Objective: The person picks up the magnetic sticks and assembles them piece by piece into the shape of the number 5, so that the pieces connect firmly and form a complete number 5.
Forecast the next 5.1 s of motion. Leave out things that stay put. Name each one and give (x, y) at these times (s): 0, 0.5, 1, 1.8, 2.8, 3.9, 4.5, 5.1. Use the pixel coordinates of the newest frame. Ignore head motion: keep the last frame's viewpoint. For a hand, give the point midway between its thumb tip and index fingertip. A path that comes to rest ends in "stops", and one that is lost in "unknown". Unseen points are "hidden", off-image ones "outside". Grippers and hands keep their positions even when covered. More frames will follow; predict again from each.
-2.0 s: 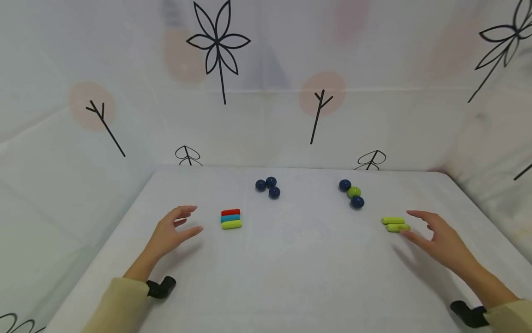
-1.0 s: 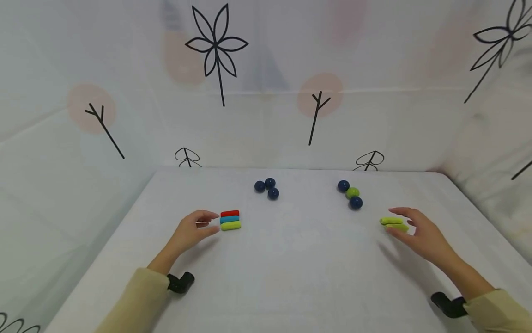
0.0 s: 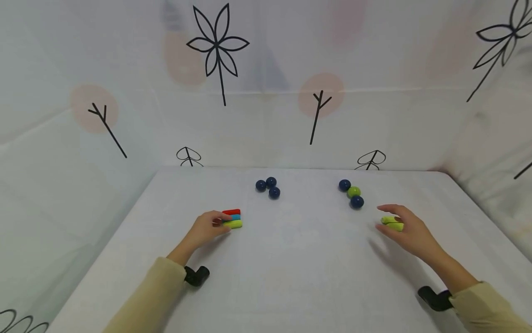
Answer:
lime green magnetic stick: (233, 224) (240, 227) (256, 231) (278, 232) (300, 232) (300, 236) stops
left hand: (238, 226) (245, 230) (261, 233) (284, 232) (305, 233) stops
right hand: (385, 217) (381, 216) (377, 215) (371, 214) (367, 208) (365, 200) (364, 204) (360, 209)

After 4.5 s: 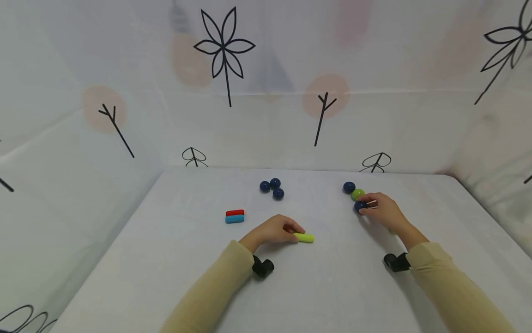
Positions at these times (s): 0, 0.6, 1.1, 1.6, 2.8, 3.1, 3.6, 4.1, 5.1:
dark blue magnetic ball: (361, 206) (357, 212) (347, 219) (336, 225) (319, 238) stops
left hand: (309, 237) (309, 238) (308, 238) (308, 237) (308, 235) (308, 235) (305, 232) (298, 220) (282, 197)
right hand: (368, 206) (364, 211) (354, 219) (344, 225) (328, 238) stops

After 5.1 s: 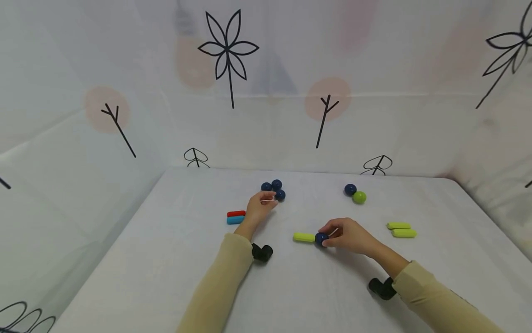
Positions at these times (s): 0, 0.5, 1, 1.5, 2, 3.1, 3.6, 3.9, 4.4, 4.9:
dark blue magnetic ball: (280, 195) (280, 195) (280, 195) (281, 195) (282, 199) (282, 220) (284, 230) (288, 235) stops
left hand: (284, 198) (286, 194) (288, 194) (289, 194) (289, 197) (290, 217) (292, 228) (295, 234) stops

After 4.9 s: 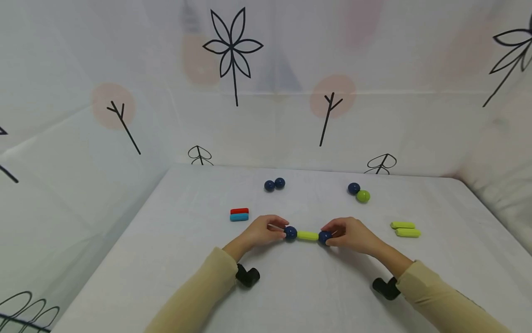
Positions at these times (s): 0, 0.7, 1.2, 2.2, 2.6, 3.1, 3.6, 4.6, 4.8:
light blue magnetic stick: (239, 217) (239, 217) (239, 217) (242, 217) (245, 219) (250, 226) (260, 236) (282, 248) (286, 250)
left hand: (295, 231) (269, 222) (255, 217) (248, 217) (251, 221) (256, 224) (267, 233) (288, 246) (292, 249)

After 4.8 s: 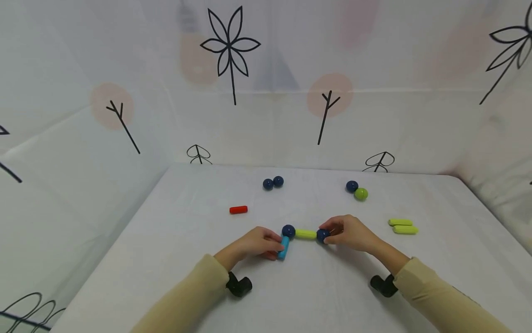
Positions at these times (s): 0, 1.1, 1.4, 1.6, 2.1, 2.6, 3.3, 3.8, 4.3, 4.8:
green magnetic ball: (361, 194) (361, 194) (361, 194) (361, 194) (361, 194) (361, 194) (362, 194) (357, 202) (345, 208) (331, 214)
left hand: (290, 246) (298, 235) stops
right hand: (330, 237) (334, 230) (342, 223) (346, 219) (357, 209) (366, 200) (370, 193) (363, 202) unknown

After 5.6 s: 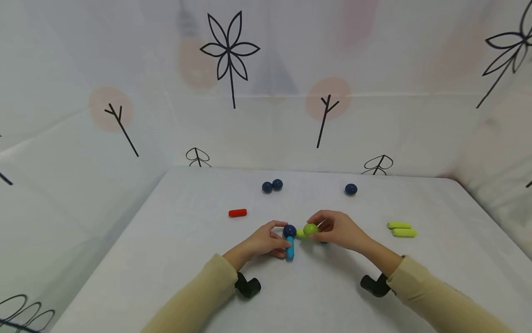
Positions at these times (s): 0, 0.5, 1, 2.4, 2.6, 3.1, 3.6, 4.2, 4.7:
green magnetic ball: (311, 231) (300, 244) (292, 261) (293, 265) stops
right hand: (317, 231) (308, 245) (301, 262) (312, 258) (318, 255) (336, 250) (353, 243) (371, 236) (391, 232)

